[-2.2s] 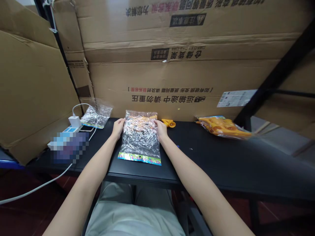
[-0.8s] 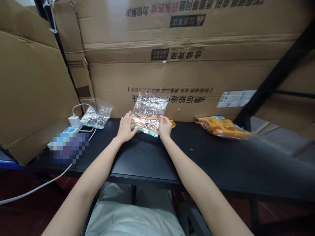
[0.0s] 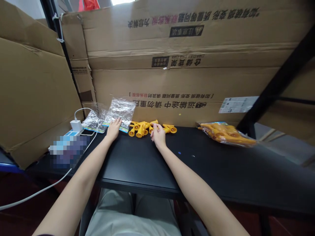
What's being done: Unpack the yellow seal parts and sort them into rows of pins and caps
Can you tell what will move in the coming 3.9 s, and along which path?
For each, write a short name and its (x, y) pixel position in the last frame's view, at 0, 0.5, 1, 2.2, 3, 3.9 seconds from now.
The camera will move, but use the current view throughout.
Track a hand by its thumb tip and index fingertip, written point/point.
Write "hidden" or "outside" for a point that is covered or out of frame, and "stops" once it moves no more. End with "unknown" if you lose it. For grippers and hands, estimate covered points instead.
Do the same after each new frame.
clear plastic bag with colorful header: (120, 115) (102, 117) (98, 118) (101, 116) stops
left hand: (116, 128)/(123, 120) (108, 130)/(104, 126) (112, 130)/(111, 123) (110, 127)/(110, 127) (109, 128)/(108, 128) (108, 127)/(108, 126)
right hand: (154, 122)/(151, 125) (152, 123)/(150, 126) (152, 124)/(149, 126) (150, 124)/(147, 127) (150, 125)/(146, 128) (207, 133)/(203, 132)

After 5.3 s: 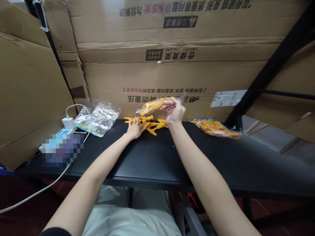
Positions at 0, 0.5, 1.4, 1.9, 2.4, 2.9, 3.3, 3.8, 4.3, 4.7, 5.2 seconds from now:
clear plastic bag with colorful header: (157, 106) (146, 117) (137, 122) (137, 120) (141, 112) (144, 111) (143, 110) (141, 97) (138, 109) (136, 122) (135, 125)
left hand: (145, 128)/(146, 123) (140, 119)/(141, 116) (128, 118)/(128, 114) (127, 117)/(127, 118) (130, 104)/(133, 106) (133, 98)/(138, 100) (133, 99)/(135, 104) (128, 91)/(132, 89) (126, 108)/(128, 104) (122, 117)/(125, 122) (123, 119)/(121, 125)
right hand: (174, 97)/(168, 102) (165, 109)/(166, 116) (142, 128)/(144, 113) (142, 121)/(139, 119) (150, 104)/(148, 104) (149, 116)/(154, 107) (152, 108)/(153, 109) (152, 95)/(153, 97) (155, 107)/(153, 107) (149, 118)/(152, 116) (146, 117)/(148, 120)

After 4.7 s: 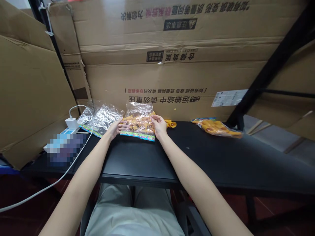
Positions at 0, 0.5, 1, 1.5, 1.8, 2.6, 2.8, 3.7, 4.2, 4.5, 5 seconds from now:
clear plastic bag with colorful header: (138, 122) (137, 125) (134, 128) (134, 126) (133, 132) (133, 131) (136, 125) (117, 117) (107, 124) (105, 124) (103, 106)
right hand: (150, 118)/(153, 116) (148, 117)/(149, 120) (145, 118)/(146, 121) (144, 119)/(144, 119) (143, 121)/(143, 122) (142, 121)/(143, 123) (147, 119)/(147, 121) (127, 120)/(124, 119) (115, 129)/(113, 129) (113, 127)/(112, 127) (115, 113)/(115, 111)

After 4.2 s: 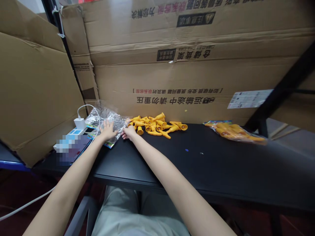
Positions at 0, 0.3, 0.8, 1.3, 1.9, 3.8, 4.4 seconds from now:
clear plastic bag with colorful header: (115, 125) (112, 125) (111, 106) (104, 111) (102, 111) (109, 120) (105, 116)
clear plastic bag with colorful header: (234, 132) (234, 132) (234, 132) (234, 132) (234, 132) (228, 122) (225, 124)
left hand: (118, 131)/(113, 122) (119, 131)/(115, 122) (113, 125)/(116, 114) (113, 125)/(110, 117) (110, 122)/(107, 117) (142, 121)/(144, 121) (120, 125)/(119, 124)
right hand: (123, 131)/(121, 130) (121, 128)/(120, 128) (123, 114)/(123, 111) (139, 127)/(136, 124) (160, 130)/(157, 128) (239, 116)/(231, 117) (233, 117)/(224, 118)

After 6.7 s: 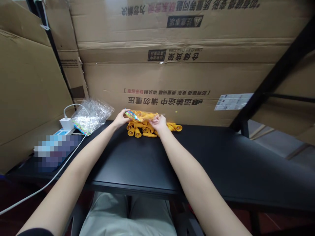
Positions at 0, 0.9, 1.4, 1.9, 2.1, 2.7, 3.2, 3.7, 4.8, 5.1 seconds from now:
clear plastic bag with colorful header: (143, 117) (142, 117) (143, 110) (139, 102) (138, 99) (137, 90) (133, 114) (134, 126) (135, 129) (138, 136)
left hand: (132, 119)/(131, 111) (135, 114)/(134, 117) (134, 105)/(134, 106) (132, 103)/(123, 95) (131, 107)/(128, 104) (125, 92)/(127, 89) (123, 107)/(121, 104) (123, 116)/(125, 115) (121, 117)/(119, 125) (125, 118)/(124, 122)
right hand: (162, 115)/(159, 116) (151, 109)/(148, 110) (149, 95)/(149, 100) (150, 87)/(148, 92) (148, 83)/(146, 87) (158, 73)/(148, 74) (152, 116)/(147, 120) (147, 119)/(147, 121) (151, 117)/(152, 122) (152, 118)/(153, 123)

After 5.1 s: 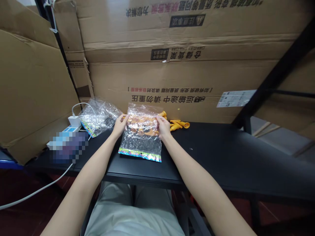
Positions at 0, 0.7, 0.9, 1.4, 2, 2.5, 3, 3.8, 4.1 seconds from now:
clear plastic bag with colorful header: (142, 132) (154, 122) (156, 116) (134, 112) (104, 115) (100, 114) (94, 112) stops
left hand: (130, 115)/(129, 119) (144, 133)/(142, 117) (153, 146)/(156, 128) (126, 126)/(135, 115) (113, 126)/(110, 119) (111, 123)/(117, 122) (105, 119)/(107, 111) (103, 118)/(104, 112) (104, 118)/(104, 116)
right hand: (155, 115)/(156, 120) (171, 114)/(168, 116) (173, 116)/(172, 116) (152, 117)/(154, 117) (153, 120)/(154, 119) stops

